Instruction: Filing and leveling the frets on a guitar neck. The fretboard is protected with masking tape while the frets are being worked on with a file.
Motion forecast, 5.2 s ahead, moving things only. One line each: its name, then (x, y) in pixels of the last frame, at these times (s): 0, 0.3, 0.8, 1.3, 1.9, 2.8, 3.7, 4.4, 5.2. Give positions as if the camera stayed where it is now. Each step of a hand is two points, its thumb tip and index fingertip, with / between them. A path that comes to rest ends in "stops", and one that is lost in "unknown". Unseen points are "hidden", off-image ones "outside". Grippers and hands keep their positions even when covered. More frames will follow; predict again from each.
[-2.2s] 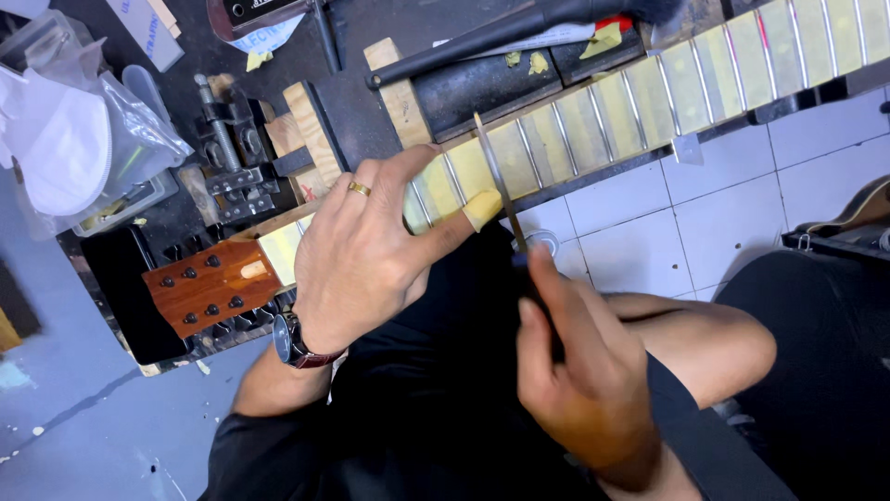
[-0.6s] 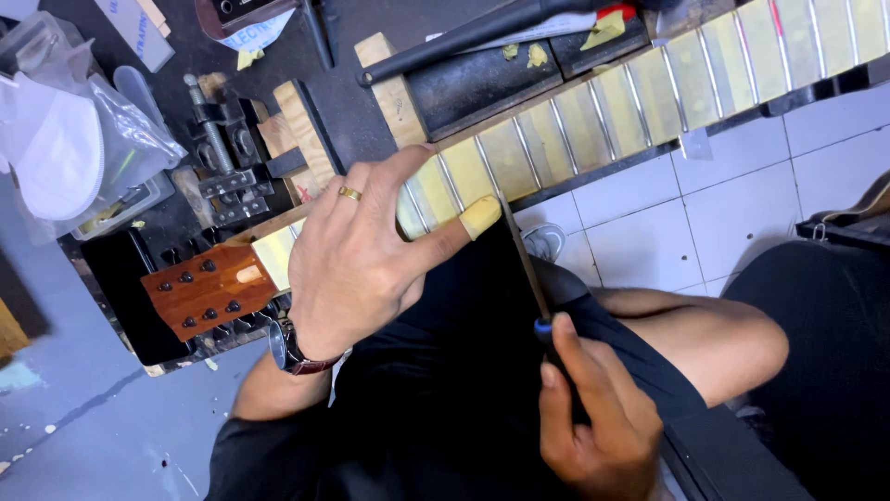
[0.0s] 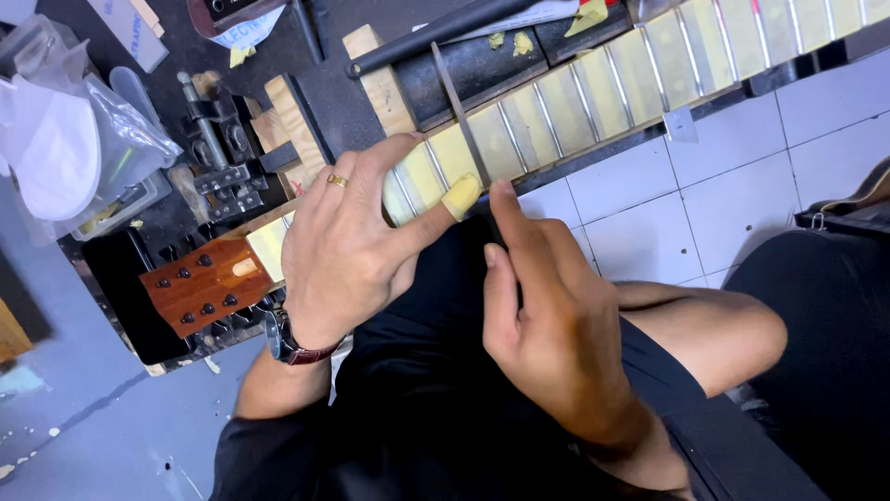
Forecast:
metal file with black and blue handle: (483, 173) (540, 253) (503, 227) (486, 181) (525, 284) (510, 242) (547, 241) (512, 264) (507, 249)
left hand: (416, 197)/(453, 205) (423, 195)/(448, 209) (412, 195)/(462, 198) (418, 197)/(458, 199) (422, 196)/(463, 193) (428, 198)/(454, 203) (423, 195)/(439, 212) (408, 198)/(470, 182) (420, 200)/(470, 179)
right hand: (507, 260)/(508, 200) (564, 324)/(566, 267) (524, 299)/(527, 251) (510, 272)/(512, 217) (538, 341)/(541, 292) (531, 308)/(539, 254) (556, 319)/(569, 263) (527, 318)/(531, 277) (520, 310)/(526, 260)

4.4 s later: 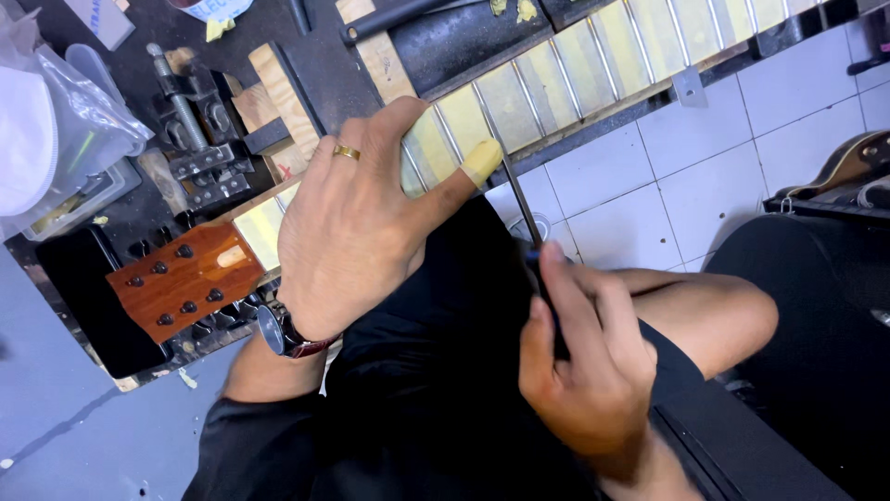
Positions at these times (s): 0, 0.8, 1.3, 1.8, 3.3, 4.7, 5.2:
metal file with black and blue handle: (531, 232) (527, 216) (504, 160) (504, 155) (515, 176) (520, 180) (534, 220)
left hand: (415, 168)/(483, 147) (427, 171)/(482, 144) (426, 174)/(469, 163) (428, 174)/(472, 162) (437, 164)/(474, 154) (426, 158)/(476, 149) (424, 162)/(464, 149)
right hand: (550, 289)/(553, 244) (543, 280)/(547, 227) (523, 252)/(528, 192) (531, 256)/(520, 187) (538, 261)/(541, 211) (545, 258)/(547, 211) (547, 283)/(555, 229)

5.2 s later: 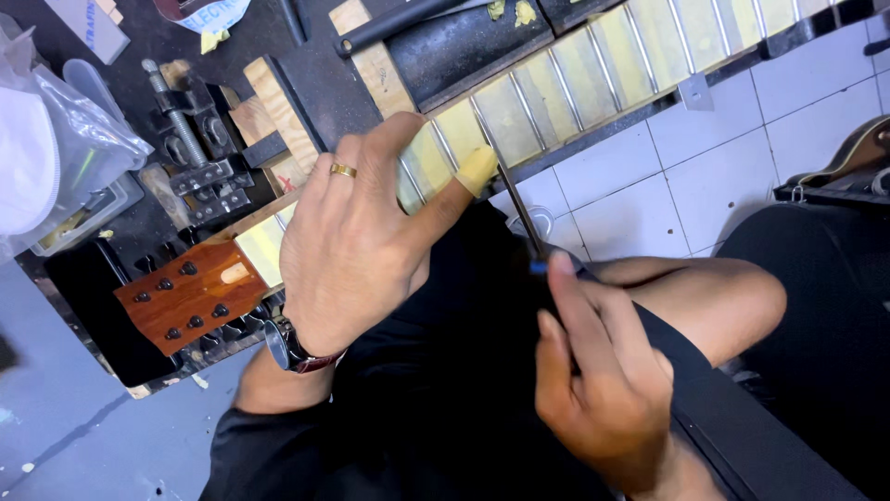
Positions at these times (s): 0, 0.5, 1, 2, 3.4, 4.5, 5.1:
metal file with black and blue handle: (533, 242) (545, 270) (540, 259) (538, 266) (534, 244) (568, 222) (510, 178)
left hand: (423, 186)/(462, 172) (436, 190)/(478, 167) (451, 201)/(446, 151) (406, 175)/(442, 198) (436, 192)/(465, 188) (440, 179)/(472, 180) (434, 178)/(476, 173)
right hand: (547, 305)/(553, 253) (559, 331)/(550, 283) (549, 325)/(539, 270) (548, 328)/(569, 295) (546, 306)/(544, 273) (588, 291)/(604, 237) (542, 259)/(538, 210)

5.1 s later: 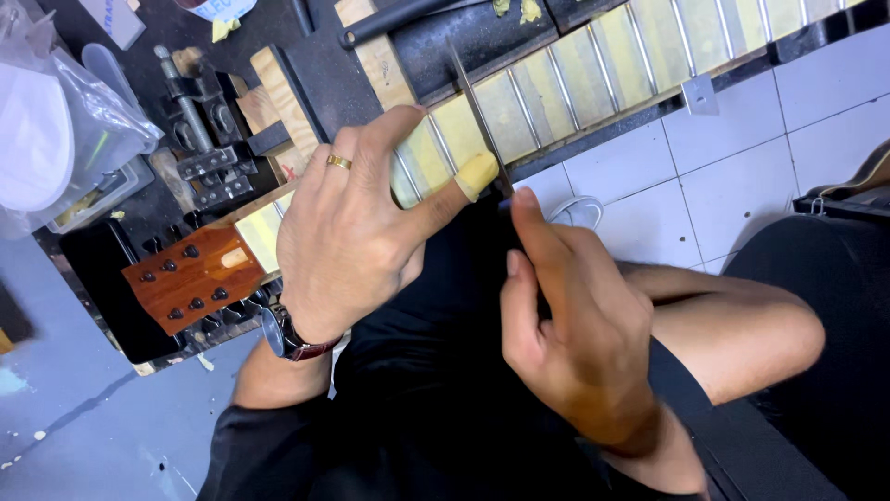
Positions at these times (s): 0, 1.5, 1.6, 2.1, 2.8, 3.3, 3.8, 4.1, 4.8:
metal file with black and blue handle: (502, 181) (531, 247) (503, 174) (524, 217) (539, 214) (524, 182) (548, 274) (507, 177) (577, 224)
left hand: (427, 178)/(470, 174) (423, 174)/(467, 170) (419, 173)/(476, 166) (431, 171)/(475, 170) (444, 178)/(462, 186) (444, 178)/(452, 198) (433, 172)/(471, 176) (435, 171)/(472, 166) (445, 181)/(442, 193)
right hand: (531, 263)/(527, 215) (545, 306)/(547, 262) (527, 256)/(522, 205) (555, 277)/(549, 232) (569, 286)/(565, 232) (557, 255)/(556, 200) (577, 343)/(581, 299) (542, 269)/(540, 204) (595, 298)/(606, 244)

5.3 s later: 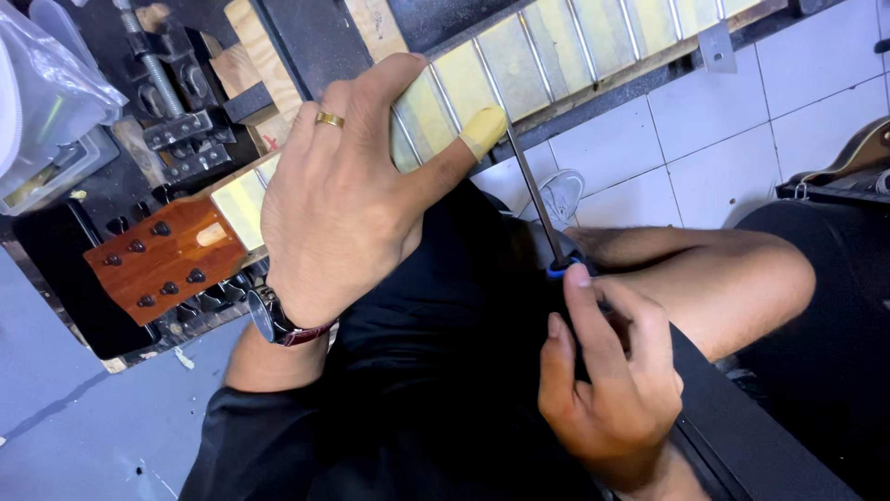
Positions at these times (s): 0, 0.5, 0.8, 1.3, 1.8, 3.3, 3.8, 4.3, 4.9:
metal file with black and blue handle: (553, 245) (531, 198) (536, 221) (525, 180) (541, 224) (585, 335) (575, 327) (588, 253) (539, 223)
left hand: (429, 135)/(479, 122) (421, 139)/(482, 120) (426, 133)/(479, 127) (433, 139)/(469, 123) (416, 151)/(455, 127) (410, 143)/(448, 120) (412, 137)/(448, 122) (423, 134)/(438, 144) (451, 153)/(472, 131)
right hand: (564, 308)/(571, 269) (550, 270)/(560, 220) (546, 287)/(551, 245) (550, 266)/(535, 209) (549, 298)/(541, 243) (569, 407)/(630, 370) (566, 397)/(631, 354) (581, 333)/(627, 279) (551, 285)/(554, 244)

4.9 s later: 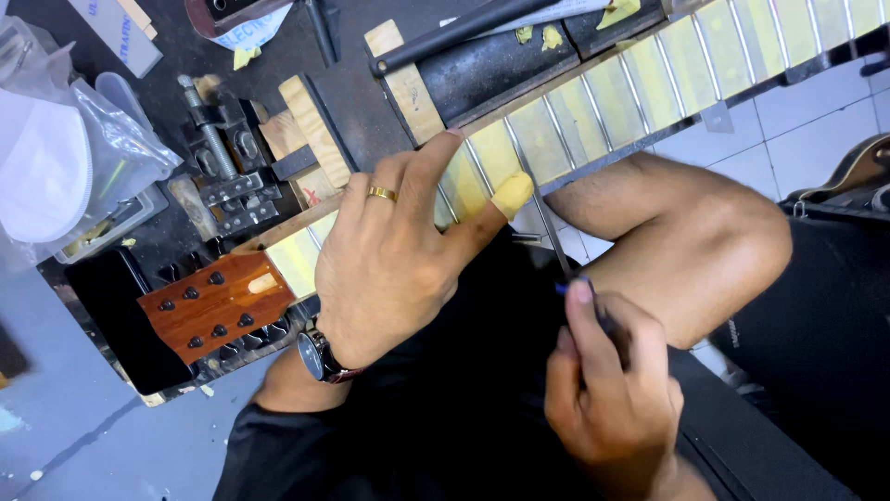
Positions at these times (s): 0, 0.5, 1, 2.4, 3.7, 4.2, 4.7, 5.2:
metal file with black and blue handle: (562, 264) (552, 233) (521, 171) (553, 232) (557, 229) (580, 276) (570, 230) (547, 210)
left hand: (483, 206)/(503, 188) (485, 204)/(506, 190) (470, 196)/(507, 180) (469, 194)/(503, 179) (475, 193)/(502, 189) (473, 183)/(512, 170) (483, 192)/(505, 189) (484, 189)/(504, 196)
right hand: (575, 322)/(578, 284) (572, 299)/(565, 262) (544, 280)/(535, 211) (573, 304)/(576, 264) (583, 303)/(590, 255) (604, 335)/(602, 288) (602, 300)/(605, 242) (587, 285)/(580, 230)

